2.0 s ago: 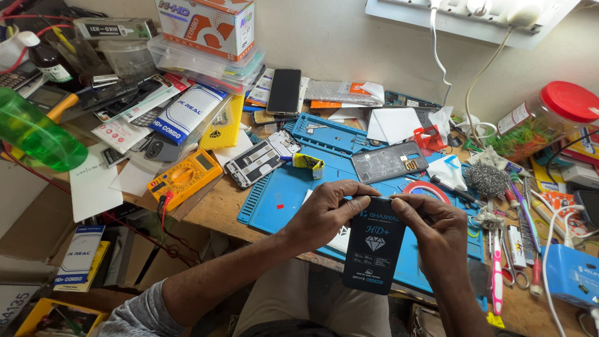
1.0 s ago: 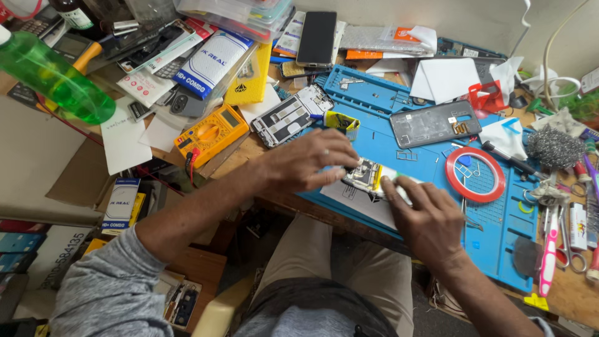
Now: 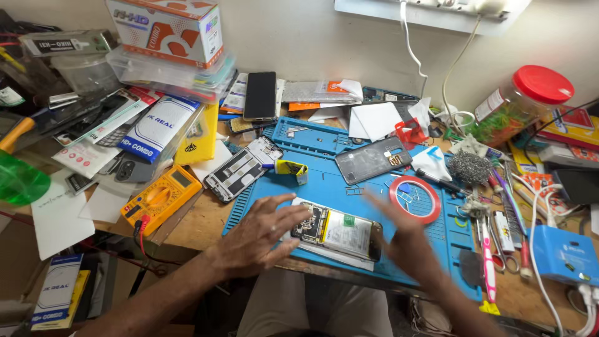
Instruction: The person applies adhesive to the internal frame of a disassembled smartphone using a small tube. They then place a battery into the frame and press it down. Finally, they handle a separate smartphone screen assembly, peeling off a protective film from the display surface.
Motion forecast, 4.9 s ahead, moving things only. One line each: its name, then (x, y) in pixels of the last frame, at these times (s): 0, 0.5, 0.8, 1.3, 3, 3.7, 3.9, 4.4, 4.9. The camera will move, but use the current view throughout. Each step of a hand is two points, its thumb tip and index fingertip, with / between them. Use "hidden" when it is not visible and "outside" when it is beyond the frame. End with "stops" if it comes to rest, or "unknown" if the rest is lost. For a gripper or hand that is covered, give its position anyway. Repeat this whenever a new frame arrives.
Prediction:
yellow adhesive tube: (291, 169) (291, 169) (291, 169) (291, 169) (292, 172) (223, 177) stops
bubble wrap sleeve: (322, 92) (322, 92) (322, 92) (322, 92) (322, 92) (322, 92) (322, 92) (322, 92) (342, 81)
left hand: (297, 243)/(308, 212) (279, 174)/(280, 154) (214, 142)/(214, 136) (252, 184)/(242, 149) (296, 177)/(298, 160) (181, 132)/(178, 118) (168, 110)/(160, 103) (274, 117)/(276, 107) (309, 74)/(315, 78)
right hand: (366, 226)/(365, 193) (395, 183)/(381, 172) (402, 209)/(400, 187) (404, 220)/(409, 209) (416, 208)/(420, 197) unknown

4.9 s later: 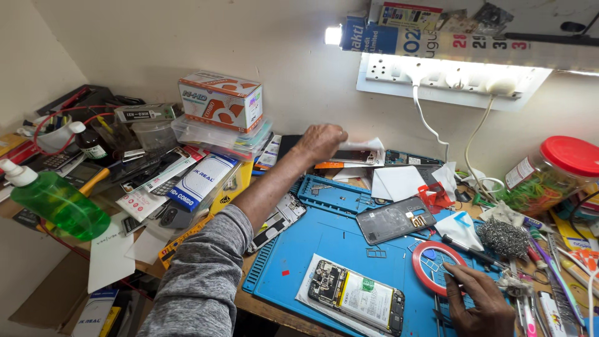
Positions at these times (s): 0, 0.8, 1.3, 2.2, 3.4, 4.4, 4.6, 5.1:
silver phone back housing: hidden (359, 143) (382, 192) (336, 169) (337, 185) (364, 242) (359, 252) (363, 211)
bubble wrap sleeve: (360, 150) (347, 160) stops
left hand: (335, 137)/(341, 140) (337, 144)/(335, 143) (361, 191)/(364, 195) (332, 183)/(333, 171) (335, 191)/(329, 169) (356, 228)/(364, 222) (357, 234)/(360, 230) (332, 190)/(352, 179)
right hand: (448, 278)/(449, 263) (448, 281)/(450, 264) (407, 226)/(400, 215) (420, 231)/(418, 225) (381, 248)/(384, 247) (425, 226)/(425, 223) (400, 239)/(399, 237) (400, 225)/(399, 227)

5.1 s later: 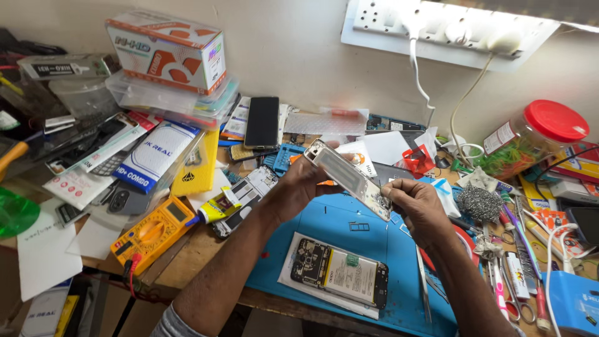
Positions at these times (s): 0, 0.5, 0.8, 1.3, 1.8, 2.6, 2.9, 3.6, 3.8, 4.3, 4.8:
silver phone back housing: (348, 180) (353, 195) (353, 197) (357, 205) (357, 206) (357, 208) stops
left hand: (318, 161)/(338, 145) (341, 174)/(352, 171) (342, 177)/(350, 170) (352, 190)/(356, 180) (353, 190)/(355, 184) (353, 191)/(355, 181) (351, 189)/(355, 180) (352, 187)/(355, 181) (352, 188)/(355, 181) (354, 194)/(355, 185) (354, 194)/(355, 184)
right hand: (385, 192)/(383, 193) (386, 202)/(382, 201) (383, 203)/(380, 203) (372, 212)/(373, 211) (373, 210)/(372, 210) stops

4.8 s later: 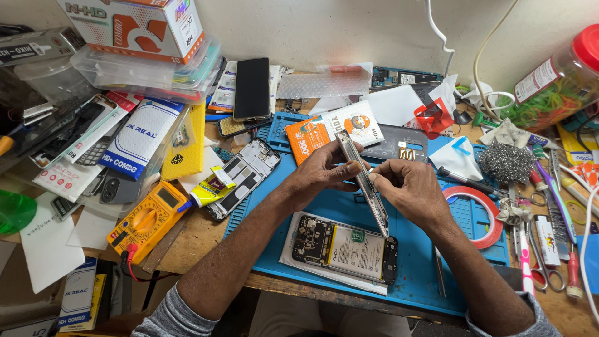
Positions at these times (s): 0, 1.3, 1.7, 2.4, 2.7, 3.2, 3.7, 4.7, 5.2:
left hand: (355, 167)/(359, 152) (356, 167)/(360, 152) (356, 168)/(360, 152) (352, 170)/(359, 137) (351, 170)/(358, 135) (349, 169)/(355, 136) (350, 171)/(357, 140) (348, 166)/(354, 143) (347, 161)/(351, 140)
right hand: (375, 180)/(375, 178) (376, 182)/(375, 178) (375, 181)/(375, 177) (383, 177)/(380, 169) stops

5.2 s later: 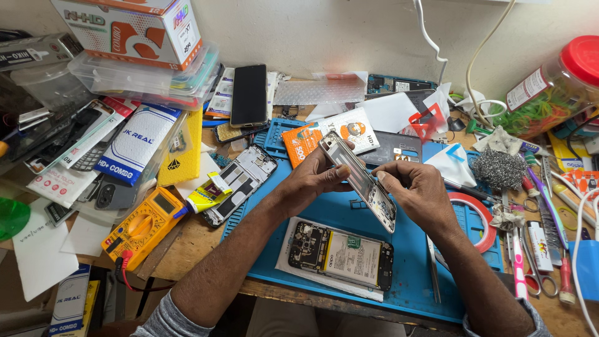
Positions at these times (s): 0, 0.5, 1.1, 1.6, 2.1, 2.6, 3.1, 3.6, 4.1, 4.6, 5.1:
left hand: (344, 168)/(348, 147) (346, 176)/(351, 149) (347, 176)/(353, 145) (348, 179)/(355, 147) (348, 175)/(353, 147) (347, 171)/(350, 144) (345, 170)/(348, 144) (347, 172)/(347, 145) (348, 172)/(348, 145) stops
right hand: (382, 179)/(377, 176) (380, 182)/(377, 175) (378, 181)/(376, 171) (376, 180)/(375, 168) (375, 182)/(371, 172) (396, 164)/(395, 155) (383, 176)/(381, 164) (383, 179)/(381, 166) stops

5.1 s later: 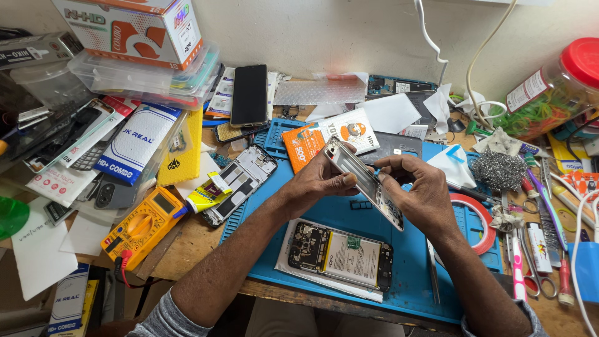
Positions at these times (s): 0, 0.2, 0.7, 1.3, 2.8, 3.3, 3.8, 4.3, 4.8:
silver phone back housing: (364, 183) (365, 186) (365, 187) (364, 187) (352, 214) (353, 216) stops
left hand: (350, 177)/(351, 149) (351, 182)/(355, 153) (352, 183)/(356, 153) (348, 175)/(354, 155) (351, 194)/(344, 201) (349, 197)/(343, 203) stops
right hand: (381, 180)/(378, 168) (378, 183)/(375, 170) (377, 182)/(374, 172) (376, 180)/(373, 171) (363, 197)/(361, 183) (364, 200)/(358, 186) stops

